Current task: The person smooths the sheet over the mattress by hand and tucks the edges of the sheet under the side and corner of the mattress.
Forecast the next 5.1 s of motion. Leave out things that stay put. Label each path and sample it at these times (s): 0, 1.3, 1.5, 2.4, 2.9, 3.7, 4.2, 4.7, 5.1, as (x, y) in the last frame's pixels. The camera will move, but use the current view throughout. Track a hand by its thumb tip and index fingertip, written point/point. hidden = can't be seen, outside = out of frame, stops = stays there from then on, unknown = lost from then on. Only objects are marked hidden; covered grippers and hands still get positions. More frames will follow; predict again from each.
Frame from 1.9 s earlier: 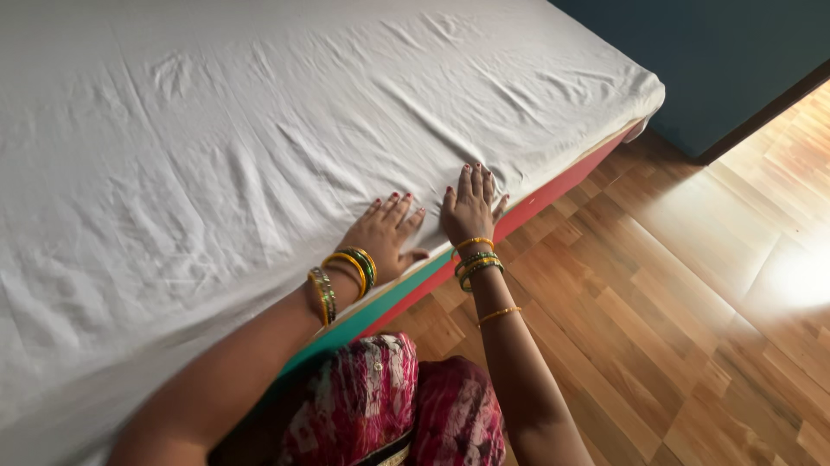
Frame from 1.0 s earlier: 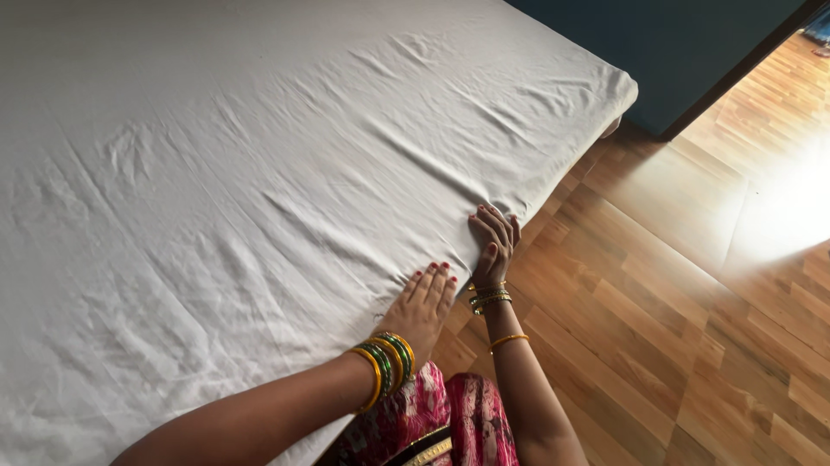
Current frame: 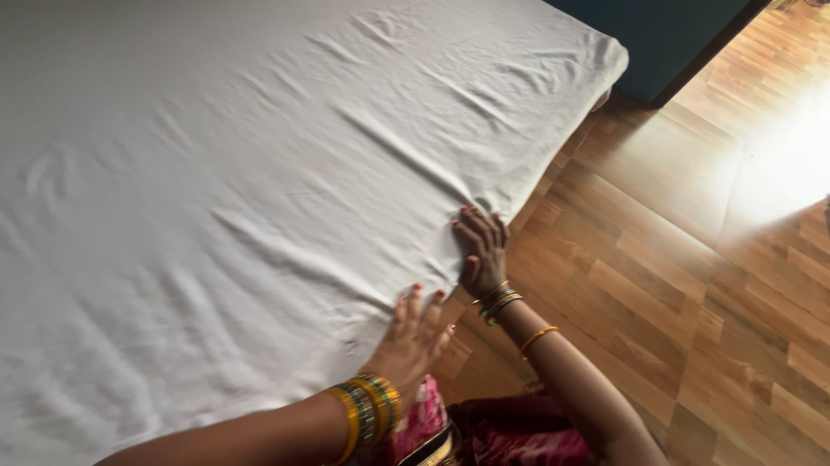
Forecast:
white bed sheet: (227, 181) (391, 195) (395, 199) (392, 200) (387, 202) (396, 208) (391, 208) stops
left hand: (413, 361)/(444, 320) (469, 278)/(467, 220) (468, 269)/(456, 225) (461, 254)/(468, 224) (471, 255)/(486, 224) (474, 253)/(487, 223) stops
right hand: (470, 254)/(456, 221) (523, 176)/(534, 143) (528, 170)/(542, 133) (515, 220)/(510, 215) (500, 242)/(491, 227) (500, 256)/(492, 238) (493, 257)/(481, 237) (481, 269)/(472, 235) (485, 270)/(479, 232)

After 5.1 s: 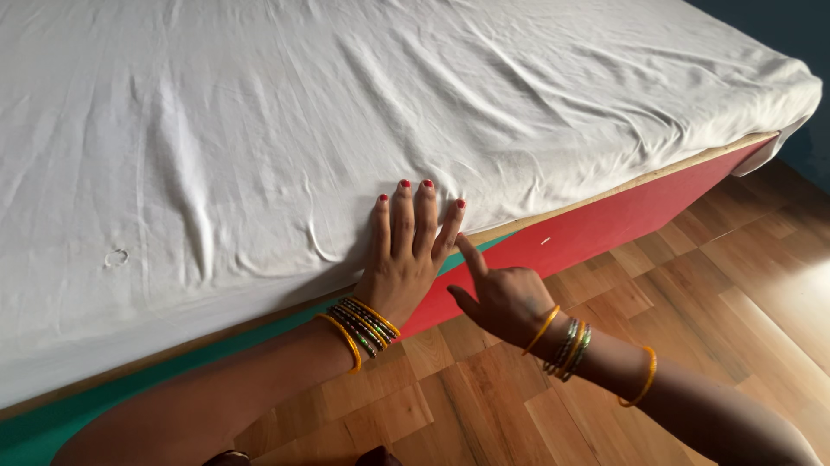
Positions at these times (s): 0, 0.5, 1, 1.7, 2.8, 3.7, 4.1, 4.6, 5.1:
white bed sheet: (318, 123) (318, 128) (320, 118) (317, 120) (328, 119) (330, 128) (329, 127) (347, 129) (358, 130)
left hand: (439, 248)/(457, 195) (439, 250)/(459, 197) (434, 254)/(460, 193) (432, 250)/(456, 194) (443, 253)/(447, 220) (469, 239)/(469, 202) (470, 258)/(499, 226) (506, 242)/(500, 221) (522, 227)/(511, 219)
right hand: (455, 294)/(468, 235) (446, 290)/(448, 246) (435, 291)/(445, 242) (476, 267)/(478, 229) (506, 258)/(508, 219) (501, 251)/(500, 216) (530, 247)/(534, 214) (541, 244)/(534, 210) (536, 246)/(538, 209)

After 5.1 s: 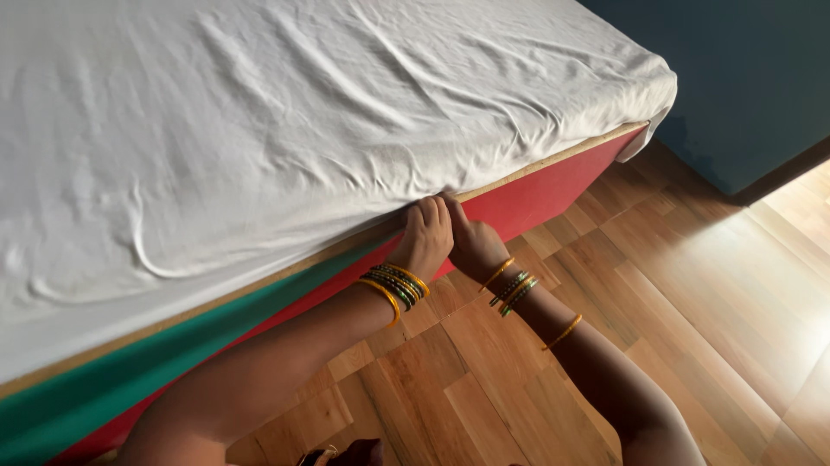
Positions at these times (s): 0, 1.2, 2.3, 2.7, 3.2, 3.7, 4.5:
white bed sheet: (240, 123) (328, 89) (327, 97) (304, 96) (268, 116) (254, 122) (307, 117)
left hand: (428, 217)/(416, 210) (444, 241)/(447, 211) (446, 256)/(437, 251) (462, 241)/(451, 236) (466, 245)/(460, 212) (491, 266)/(483, 233) (489, 251)/(480, 230)
right hand: (448, 234)/(446, 196) (463, 228)/(460, 197) (461, 229)/(457, 202) (467, 229)/(461, 216) (496, 211)/(494, 187) (503, 230)/(508, 235) (503, 240)/(508, 242)

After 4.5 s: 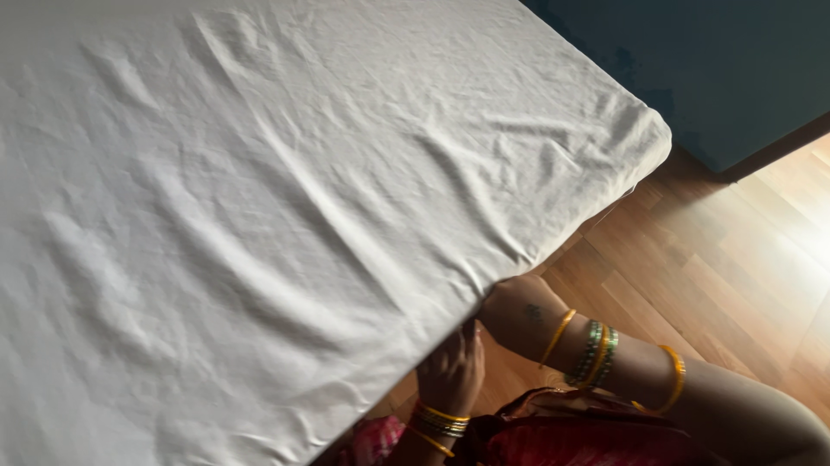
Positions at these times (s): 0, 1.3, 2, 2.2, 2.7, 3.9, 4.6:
white bed sheet: (246, 194) (383, 230) (356, 225) (353, 230) (381, 236) (411, 217) (422, 208)
left hand: (476, 332)/(465, 311) (468, 310)/(461, 294) (501, 289)/(485, 281) (508, 288)/(482, 280) (503, 282)/(508, 269) (556, 265)/(559, 239) (563, 249)/(548, 236)
right hand: (490, 317)/(496, 318) (524, 322)/(516, 303) (511, 305)/(514, 274) (516, 285)/(518, 275) (540, 304)/(536, 282) (587, 251)/(585, 244) (567, 253)/(578, 224)

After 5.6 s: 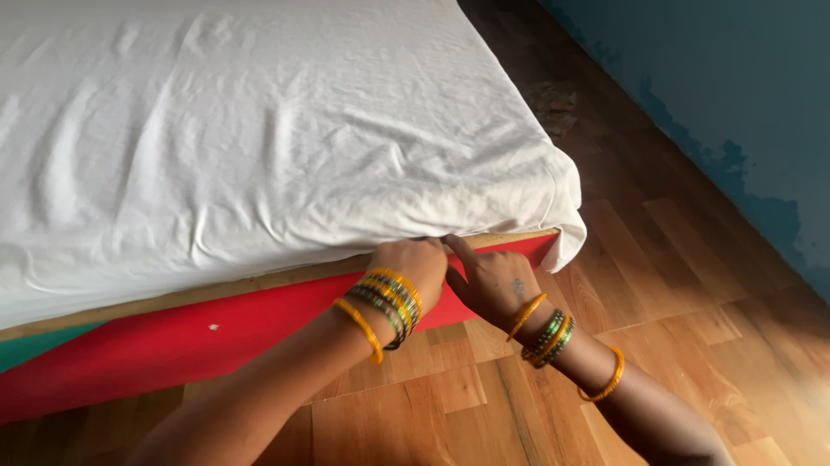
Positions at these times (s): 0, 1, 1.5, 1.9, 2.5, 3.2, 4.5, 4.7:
white bed sheet: (233, 136) (234, 143) (255, 139) (257, 146) (256, 140) (245, 136) (341, 77) (355, 86)
left hand: (428, 267)/(424, 258) (499, 290)/(479, 262) (494, 263)/(496, 225) (500, 248)/(491, 244) (488, 258)/(483, 229) (491, 255)/(489, 222) (567, 177)/(524, 174) (569, 180)/(519, 182)
right hand: (448, 271)/(451, 236) (488, 282)/(492, 252) (528, 235)/(536, 207) (514, 253)/(524, 239) (510, 253)/(514, 221) (503, 252)/(524, 234) (498, 267)/(517, 224) (500, 267)/(514, 224)

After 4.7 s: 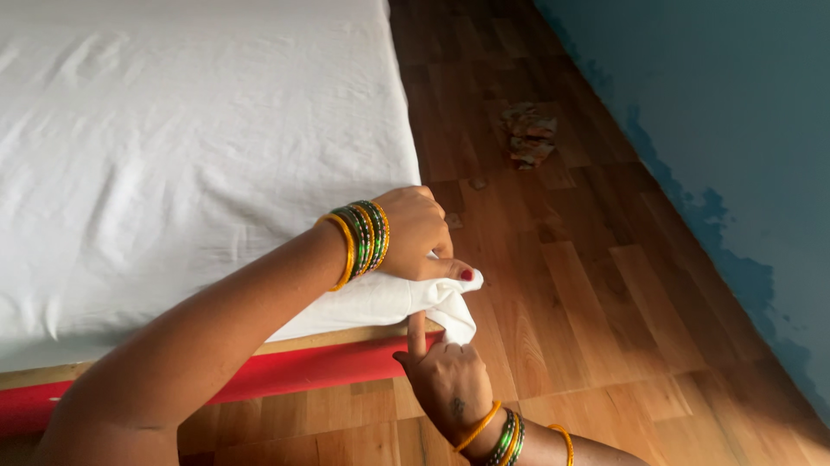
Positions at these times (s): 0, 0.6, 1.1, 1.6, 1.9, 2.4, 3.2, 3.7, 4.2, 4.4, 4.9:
white bed sheet: (195, 149) (140, 191) (85, 184) (132, 182) (136, 190) (129, 198) (254, 183) (275, 205) (267, 211) (258, 209) (275, 214)
left hand: (466, 279)/(418, 266) (480, 290)/(411, 273) (487, 287)/(453, 293) (500, 282)/(472, 286) (497, 281)/(472, 287) (484, 284)/(457, 291) (480, 296)/(480, 279) (469, 337)/(470, 286) (469, 333)/(479, 284) (471, 321)/(471, 299) (480, 315)/(476, 304)
right hand: (397, 361)/(418, 310) (388, 361)/(430, 346) (419, 362)/(430, 373) (446, 361)/(444, 366) (449, 383)/(452, 376) (454, 415)/(450, 392) (463, 385)/(439, 342) (505, 308)/(504, 282) (488, 352)/(480, 295) (479, 353)/(488, 307) (479, 292)/(474, 271)

